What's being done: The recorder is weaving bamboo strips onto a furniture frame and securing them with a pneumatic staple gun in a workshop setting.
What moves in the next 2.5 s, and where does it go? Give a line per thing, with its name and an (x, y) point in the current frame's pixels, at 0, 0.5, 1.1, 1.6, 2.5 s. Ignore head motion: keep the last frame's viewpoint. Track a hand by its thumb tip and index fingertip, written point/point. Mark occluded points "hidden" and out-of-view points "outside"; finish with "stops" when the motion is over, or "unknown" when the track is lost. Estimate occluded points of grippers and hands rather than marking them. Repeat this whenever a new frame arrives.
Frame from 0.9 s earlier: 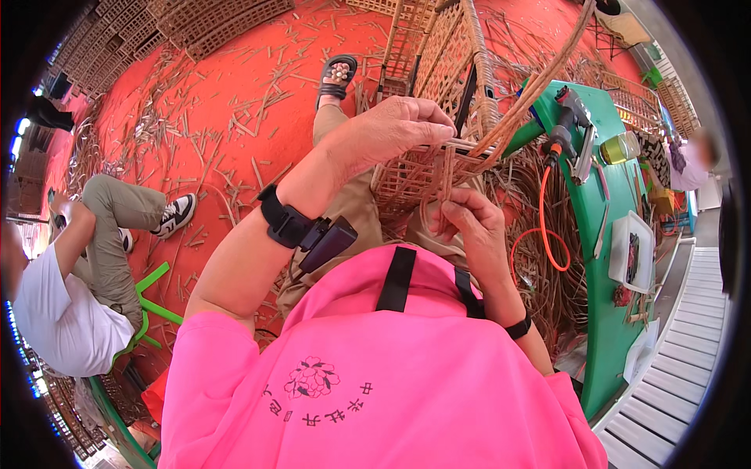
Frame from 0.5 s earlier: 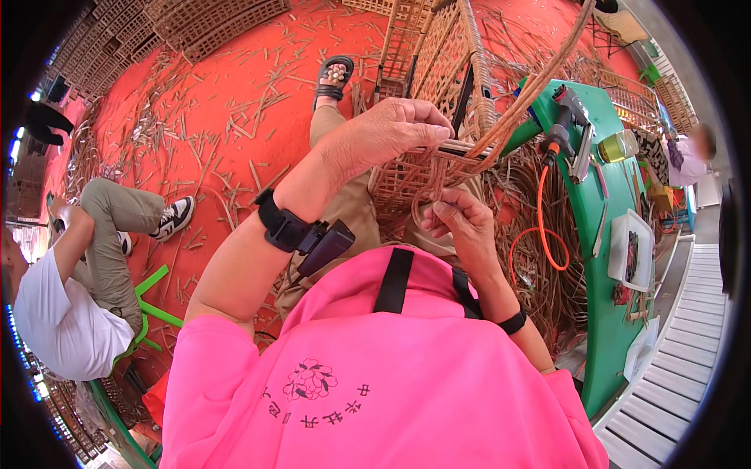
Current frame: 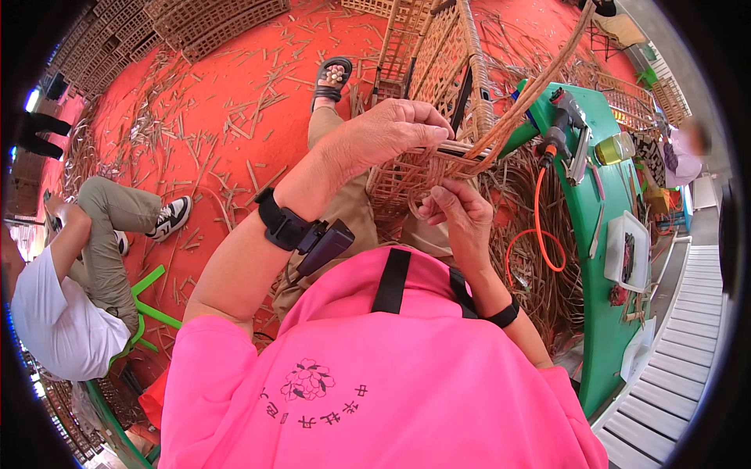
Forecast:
right hand: (438, 190)/(433, 185) (445, 187)/(441, 179) (441, 193)/(443, 173) (444, 183)/(443, 169) (438, 176)/(433, 172)

